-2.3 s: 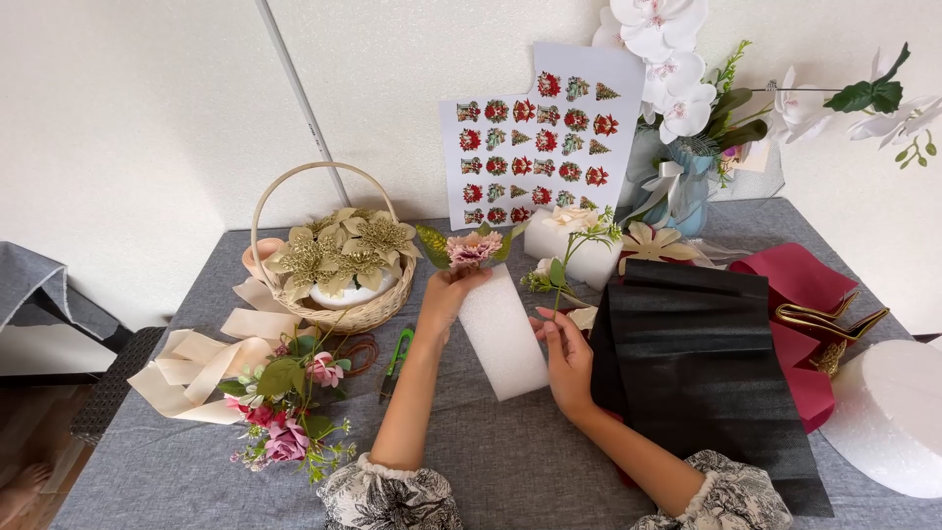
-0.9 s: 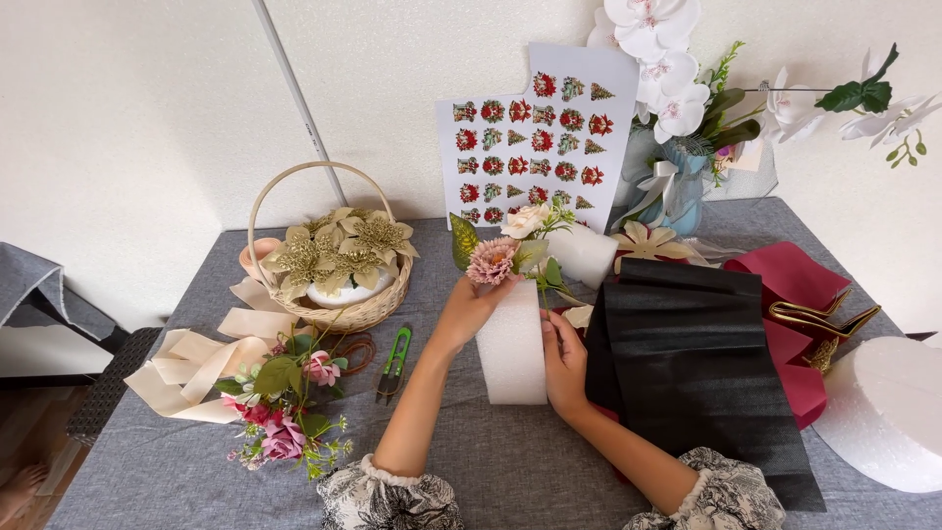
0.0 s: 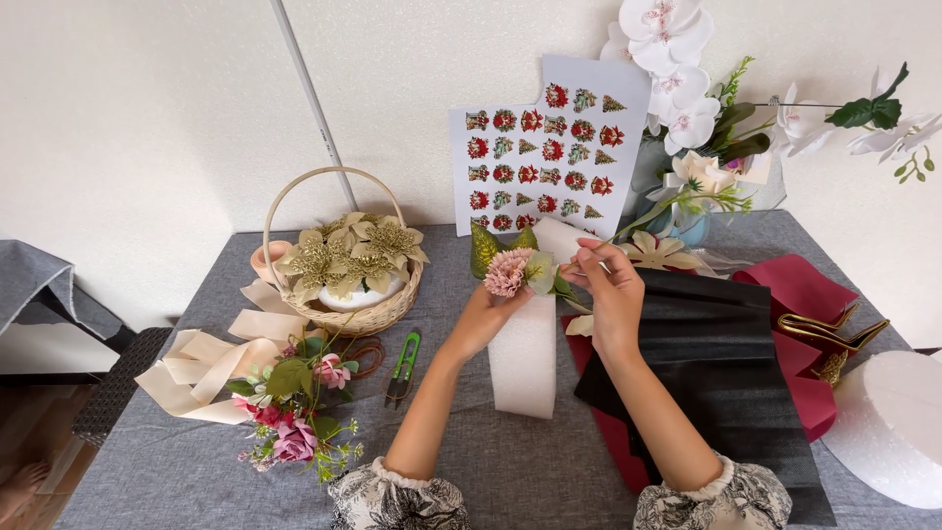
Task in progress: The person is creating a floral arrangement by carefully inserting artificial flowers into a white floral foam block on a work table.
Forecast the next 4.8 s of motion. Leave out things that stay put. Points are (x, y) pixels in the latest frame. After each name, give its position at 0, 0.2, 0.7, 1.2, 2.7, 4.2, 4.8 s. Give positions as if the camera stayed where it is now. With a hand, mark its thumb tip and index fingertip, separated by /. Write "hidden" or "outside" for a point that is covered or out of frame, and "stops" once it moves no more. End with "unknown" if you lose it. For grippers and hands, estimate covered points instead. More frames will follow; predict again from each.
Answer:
cream rose stem with green sprigs: (689, 185) (655, 186) (618, 173) (595, 164) (586, 163) (600, 167) (574, 164)
right hand: (584, 254)/(581, 246) (562, 261)/(559, 253) (546, 272)/(544, 261) (546, 279)/(543, 266) (547, 282)/(541, 273) (552, 276)/(546, 288) (553, 281)/(547, 296)

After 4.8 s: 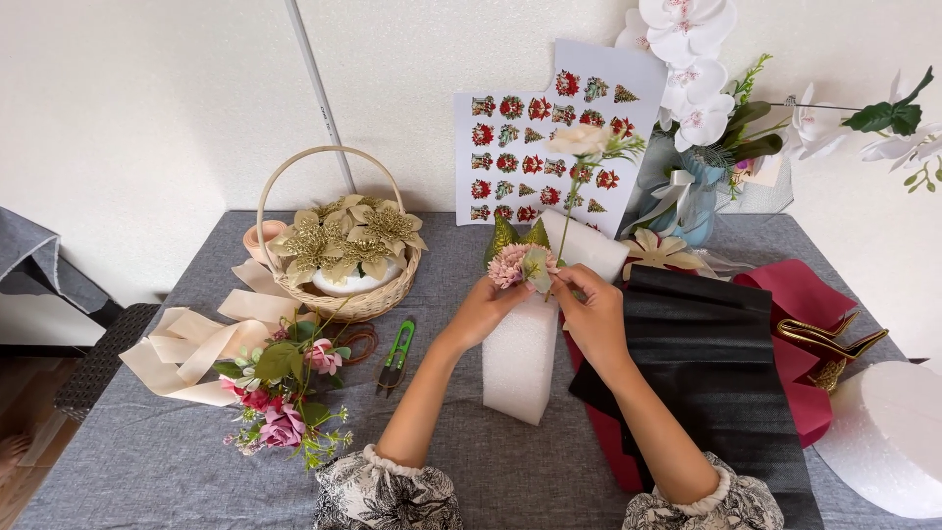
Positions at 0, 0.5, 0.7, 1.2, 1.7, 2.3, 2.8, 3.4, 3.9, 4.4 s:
white foam block with pink flower and leaves: (520, 346) (519, 347) (518, 346) (529, 351) (529, 354) (530, 354) (529, 352) (528, 353) (534, 355) (535, 358)
cream rose stem with green sprigs: (583, 156) (563, 166) (560, 163) (617, 179) (640, 193) (604, 205) (602, 210) stops
left hand: (540, 287)/(545, 275) (542, 286)/(545, 277) (541, 291)/(543, 269) (557, 308)/(562, 279) (559, 314)/(566, 287) (559, 310)/(564, 282) (549, 306)/(556, 279) (539, 313)/(547, 296) (562, 316)/(570, 287) (565, 316)/(573, 284)
right hand: (554, 276)/(548, 291) (549, 280)/(540, 290) (545, 286)/(538, 289) (606, 247)/(603, 230) (601, 254)/(604, 250) (582, 264)/(585, 268) (579, 267)/(581, 270) (574, 274)/(575, 278) (600, 260)/(606, 252) (589, 246)/(601, 249)

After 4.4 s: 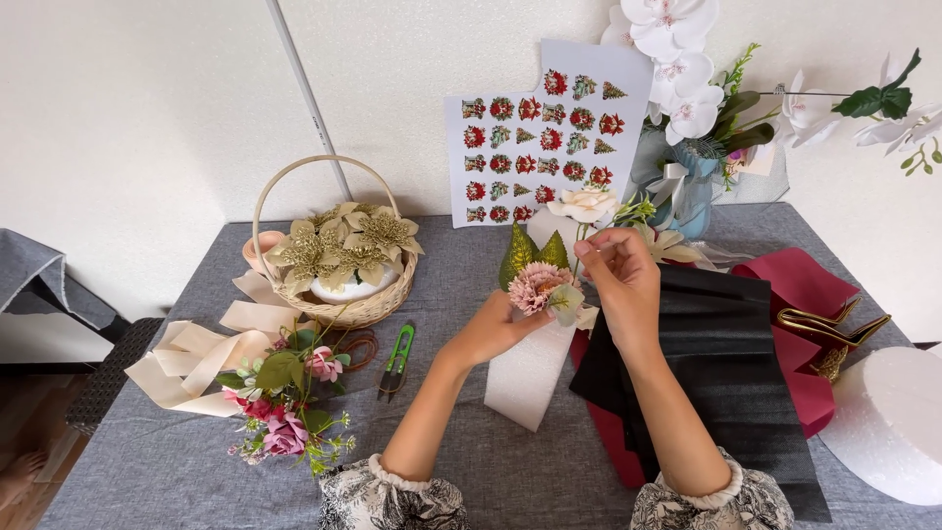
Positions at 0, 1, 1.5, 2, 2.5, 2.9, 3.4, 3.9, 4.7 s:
cream rose stem with green sprigs: (589, 213) (612, 236) (611, 240) (596, 237) (609, 233) (612, 232) (609, 237) (604, 239) (592, 251)
right hand: (579, 243)/(592, 245) (596, 261)/(592, 259) (594, 264)/(591, 260) (579, 259)/(572, 251) (596, 261)/(593, 280) (597, 257)/(591, 272) (595, 261)/(589, 271) (592, 262)/(585, 274) (587, 274)/(581, 288)

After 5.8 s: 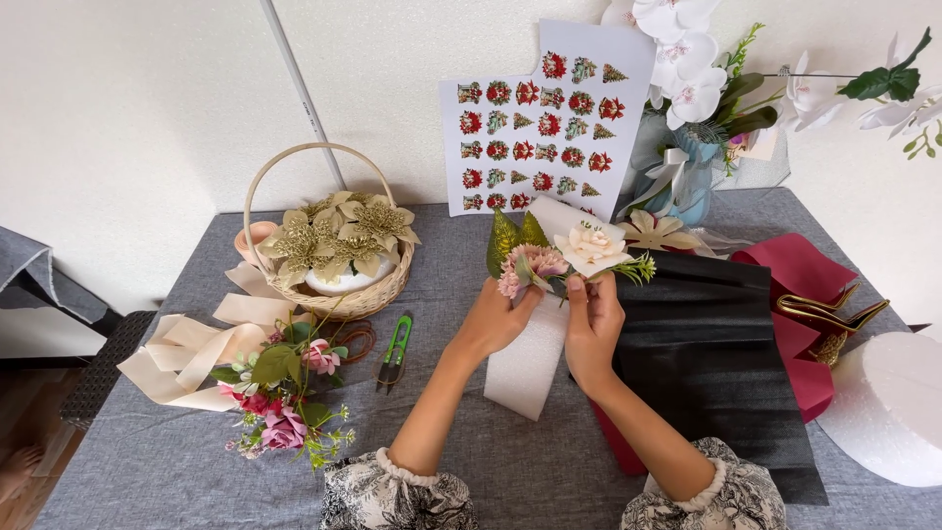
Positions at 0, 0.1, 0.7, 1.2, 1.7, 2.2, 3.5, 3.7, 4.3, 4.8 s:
cream rose stem with green sprigs: (593, 253) (592, 250) (577, 235) (566, 230) (568, 231) (567, 229) (583, 243) stops
right hand: (576, 279)/(573, 292) (576, 276)/(571, 291) (563, 284)/(582, 267) (564, 278)/(557, 285) (561, 278)/(553, 285) (571, 278)/(561, 284) (572, 265)/(572, 281) stops

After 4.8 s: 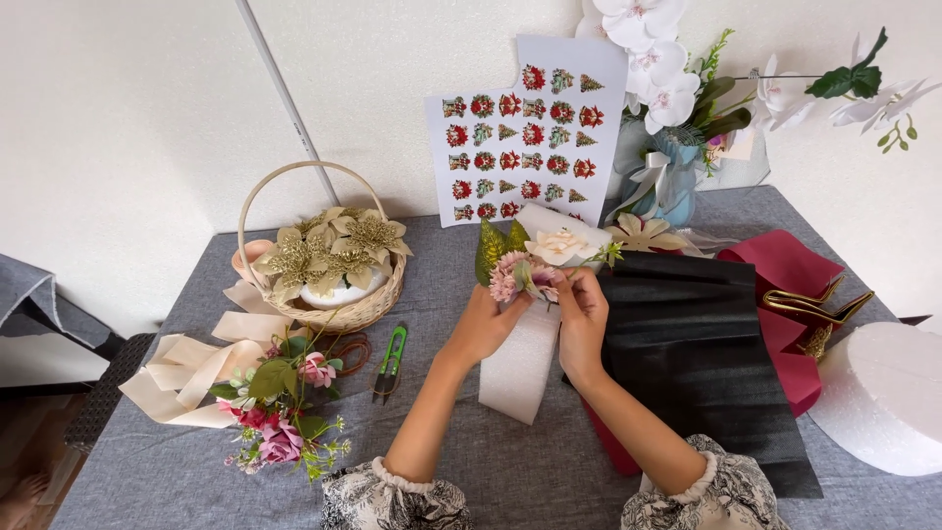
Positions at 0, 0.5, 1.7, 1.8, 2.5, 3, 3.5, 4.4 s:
cream rose stem with green sprigs: (562, 249) (554, 251) (560, 261) (559, 267) (564, 281) (574, 279) (574, 282) (565, 277)
right hand: (557, 270)/(556, 286) (555, 267)/(550, 267) (559, 274)/(552, 288) (557, 283)/(550, 296) (556, 300)/(555, 315) (564, 291)/(563, 308) (563, 293)/(560, 295) (549, 296)/(549, 284)

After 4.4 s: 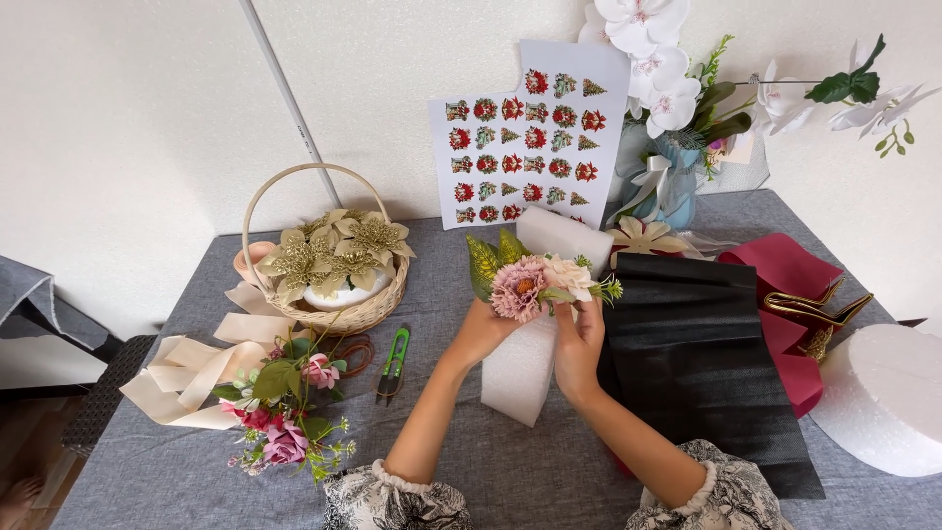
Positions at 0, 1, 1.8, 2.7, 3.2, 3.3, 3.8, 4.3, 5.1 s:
white foam block with pink flower and leaves: (518, 350) (520, 348) (519, 350) (521, 310) stops
cream rose stem with green sprigs: (568, 277) (565, 279) (568, 283) (547, 259) (554, 256) (558, 253) (564, 251) (557, 257) (575, 267)
left hand: (543, 315)/(536, 270) (545, 308)/(536, 272) (516, 309)/(508, 266) (540, 310)/(493, 238) (539, 310)/(499, 224) (540, 316)/(483, 217) (507, 282)/(503, 244) (504, 292)/(505, 273) (512, 298)/(503, 249)
right hand: (552, 295)/(552, 283) (558, 301)/(564, 271) (558, 314)/(555, 289) (538, 295)/(522, 269) (545, 298)/(538, 273) (548, 298)/(544, 273) (549, 298)/(547, 277) (550, 303)/(553, 279) (532, 316)/(560, 280)

